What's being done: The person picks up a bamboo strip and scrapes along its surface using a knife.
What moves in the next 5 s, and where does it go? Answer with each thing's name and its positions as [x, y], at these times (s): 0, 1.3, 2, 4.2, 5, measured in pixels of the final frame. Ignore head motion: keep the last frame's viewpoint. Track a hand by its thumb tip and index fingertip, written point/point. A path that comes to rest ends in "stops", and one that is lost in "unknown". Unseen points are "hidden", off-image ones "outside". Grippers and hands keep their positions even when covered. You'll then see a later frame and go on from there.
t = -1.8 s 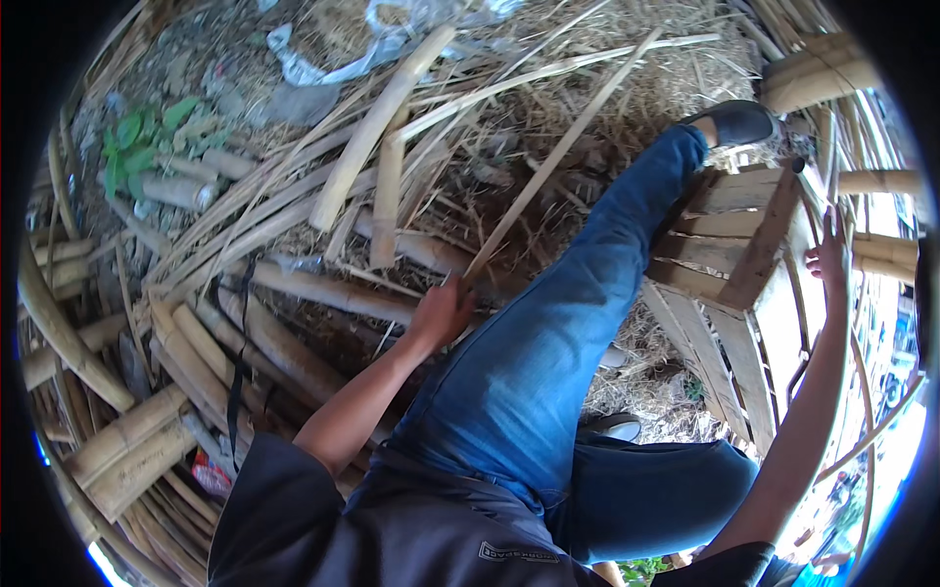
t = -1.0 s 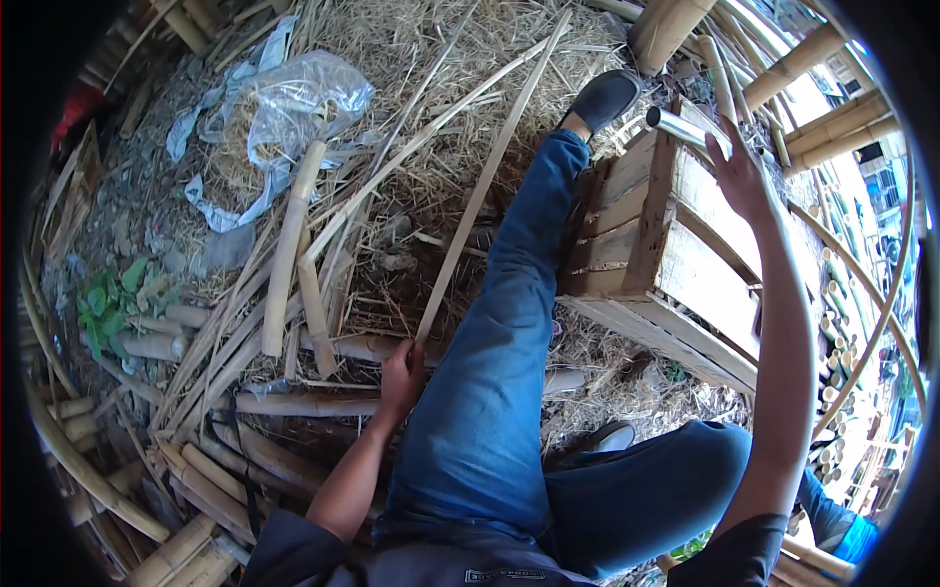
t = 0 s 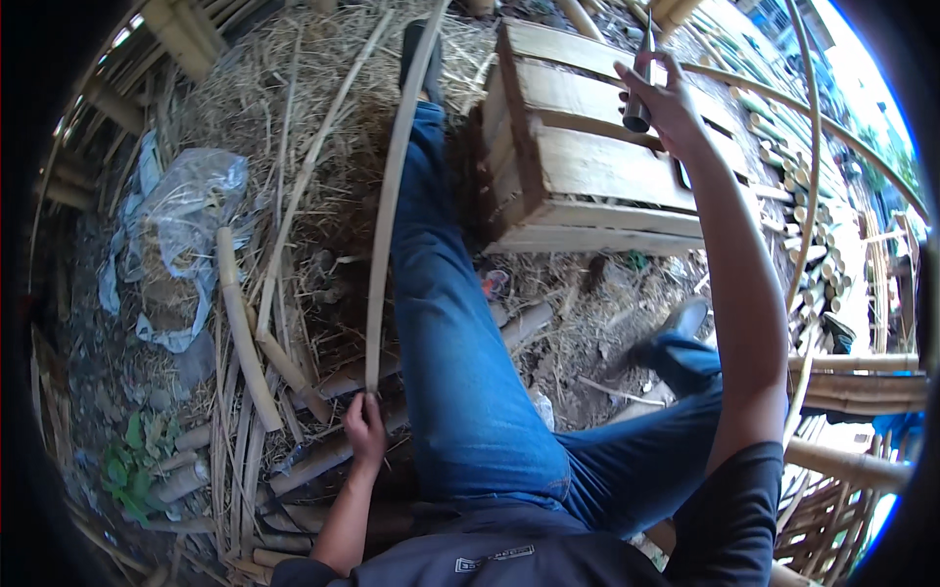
long flat bamboo strip: [388, 198] [523, 389] [473, 360] [485, 331] [499, 332]
metal-handled knife: [643, 66] [771, 172] [743, 190] [748, 185] [752, 191]
left hand: [370, 390]/[375, 401] [332, 531]/[320, 535] [300, 549]/[290, 544] [445, 447]/[435, 464] [448, 450]/[441, 465]
right hand: [616, 67]/[639, 62] [753, 166]/[751, 176] [731, 176]/[725, 182] [759, 166]/[746, 174] [751, 167]/[739, 176]

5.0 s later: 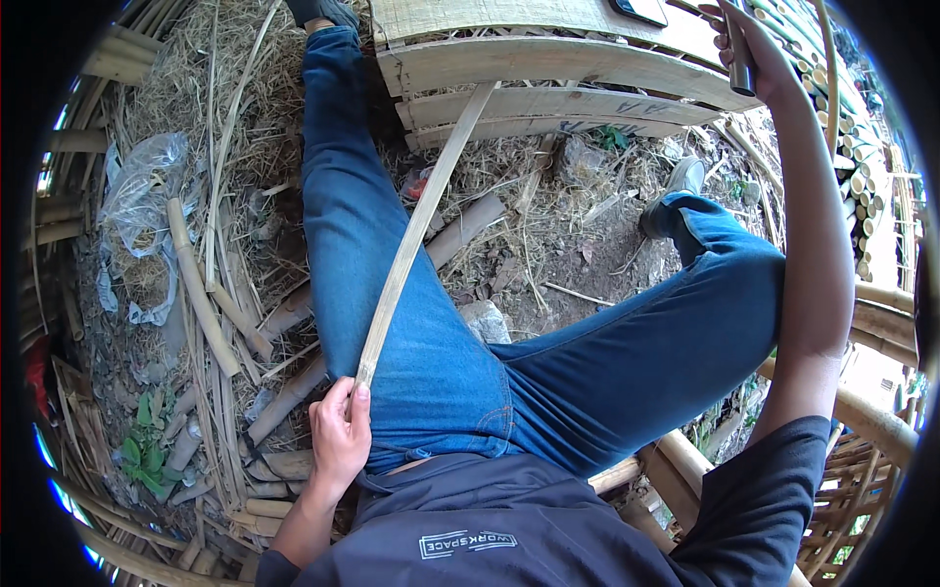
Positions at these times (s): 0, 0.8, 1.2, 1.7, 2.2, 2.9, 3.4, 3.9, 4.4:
long flat bamboo strip: [414, 235] [423, 227] [441, 191] [428, 198] [448, 198] [460, 222] [458, 252] [468, 244] [465, 237]
metal-handled knife: [734, 29] [716, 12] [731, 22] [733, 28] [754, 31] [547, 223] [493, 243] [513, 246] [511, 237]
left hand: [364, 382]/[362, 399] [352, 352]/[345, 371] [364, 288]/[350, 310] [378, 263]/[367, 273] [438, 205]/[434, 210] [426, 267]/[436, 288] [421, 305]/[414, 319] [426, 295]/[425, 330] [419, 289]/[418, 326]
right hand: outside/[711, 12] outside/[689, 6] [717, 2]/[703, 15] [724, 5]/[707, 15] [737, 6]/[720, 15] [550, 263]/[568, 268] [531, 275]/[560, 266] [570, 267]/[580, 264] [577, 253]/[582, 253]

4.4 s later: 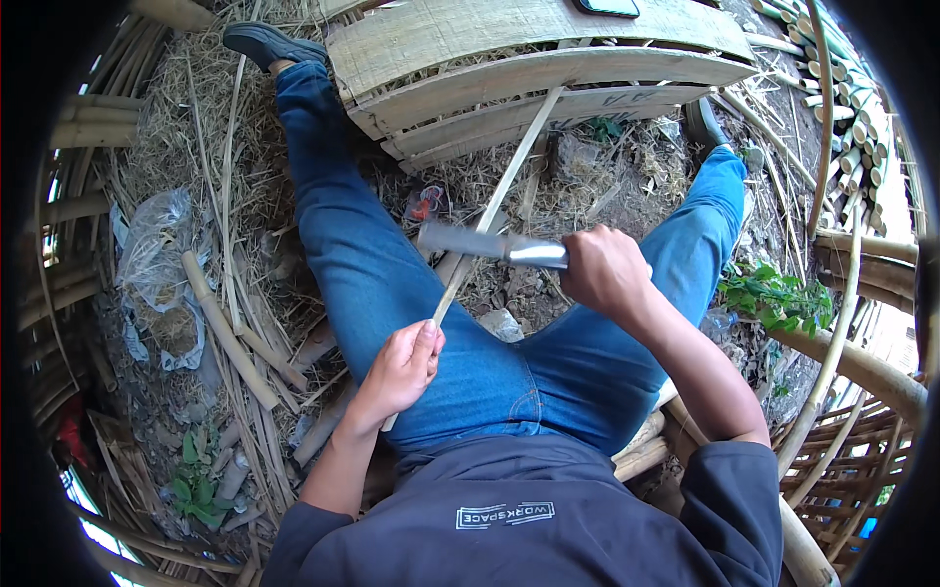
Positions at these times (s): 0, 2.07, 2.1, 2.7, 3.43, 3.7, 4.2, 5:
long flat bamboo strip: [468, 260] [455, 265] [449, 264] [454, 262] [446, 266] [446, 268] [448, 268] [457, 268]
metal-handled knife: [514, 249] [508, 267] [514, 240] [546, 177] [502, 268] [506, 270] [505, 268] [536, 217]
left hand: [432, 316]/[437, 349] [412, 327]/[416, 359] [413, 328]/[416, 359] [415, 330]/[419, 362] [410, 325]/[416, 359] [412, 326]/[417, 358] [417, 330]/[422, 361] [423, 329]/[423, 363]
right hand: [580, 257]/[585, 256] [567, 252]/[562, 245] [572, 244]/[566, 238] [589, 211]/[592, 203] [551, 269]/[552, 262] [557, 279]/[557, 271] [558, 272]/[559, 267] [581, 244]/[583, 240]

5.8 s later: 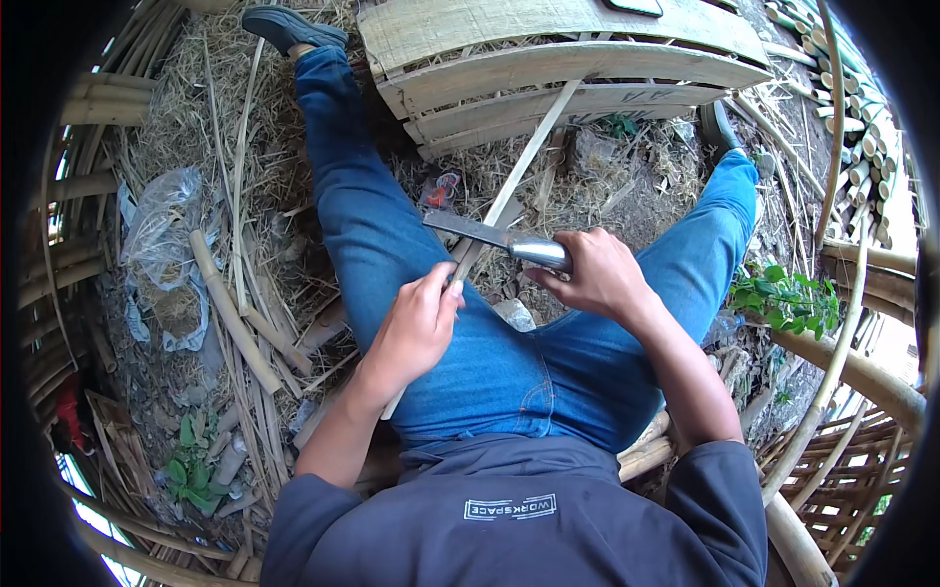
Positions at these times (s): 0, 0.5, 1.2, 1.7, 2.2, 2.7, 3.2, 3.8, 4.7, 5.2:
metal-handled knife: [517, 244] [531, 235] [520, 254] [522, 255] [526, 246] [531, 232] [542, 200] [542, 200] [580, 158] [587, 167]
left hand: [455, 278]/[454, 272] [461, 265]/[467, 283] stops
right hand: [539, 268]/[564, 258] [574, 246]/[577, 244] [565, 262]/[566, 256] [570, 259]/[570, 253] [571, 261]/[571, 253] [576, 250]/[576, 245] [589, 223]/[588, 219] [598, 208]/[597, 203] [622, 183]/[621, 173] [630, 172]/[628, 161]

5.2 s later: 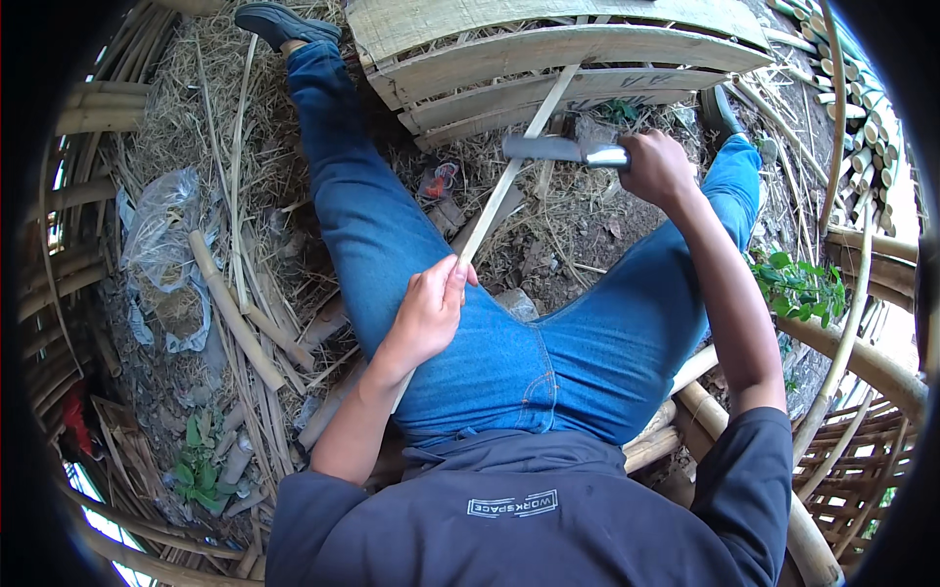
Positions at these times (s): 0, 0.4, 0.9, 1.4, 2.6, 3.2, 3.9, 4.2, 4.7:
long flat bamboo strip: [477, 236] [478, 235] [474, 243] [474, 244] [472, 239] [472, 239] [472, 239] [473, 239] [460, 265]
metal-handled knife: [587, 154] [610, 114] [528, 235] [522, 251] [528, 210] [566, 157] [591, 139] [608, 115] [584, 140]
left hand: [466, 258]/[469, 280] [467, 258]/[470, 280] [469, 265]/[474, 278] [466, 266]/[472, 281] [464, 264]/[466, 282] [466, 264]/[467, 284] [466, 264]/[469, 284] [464, 268]/[464, 289] [433, 342]/[434, 358]
right hand: [632, 158]/[629, 147] [643, 140]/[644, 131] [571, 258]/[565, 245] [568, 260]/[566, 252] [587, 217]/[588, 211] [611, 175]/[610, 168] [629, 153]/[626, 143] [636, 145]/[635, 138] [625, 161]/[623, 152]

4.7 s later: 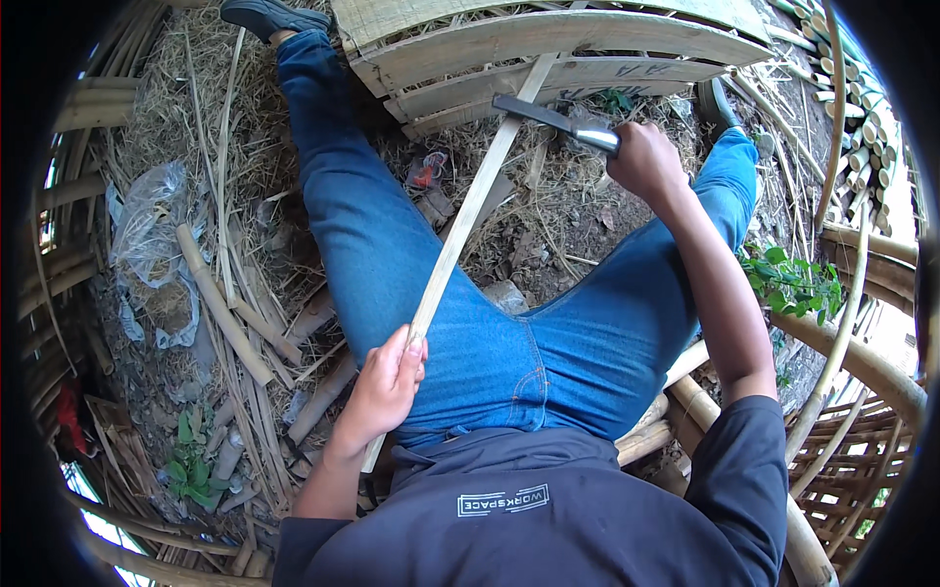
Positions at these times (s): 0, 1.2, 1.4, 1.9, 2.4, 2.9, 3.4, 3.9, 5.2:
long flat bamboo strip: [448, 257] [457, 259] [475, 252] [467, 243] [464, 224] [486, 224] [514, 225] [511, 242] [508, 258]
metal-handled knife: [576, 131] [520, 239] [518, 231] [511, 230] [523, 197] [523, 196] [539, 225] [532, 210] [538, 200]
left hand: [420, 336]/[421, 353] [442, 323]/[433, 339] [438, 327]/[430, 345] [435, 314]/[431, 340] [463, 238]/[452, 250] [479, 263]/[474, 256] [497, 303]/[489, 284] [480, 316]/[486, 313] [486, 302]/[489, 296]
right hand: [617, 152]/[615, 143] [564, 258]/[573, 248] [564, 252]/[569, 244] [556, 255]/[558, 242] [561, 230]/[576, 221] [564, 223]/[580, 199] [594, 227]/[592, 205] [576, 241]/[591, 218] [585, 231]/[590, 197]

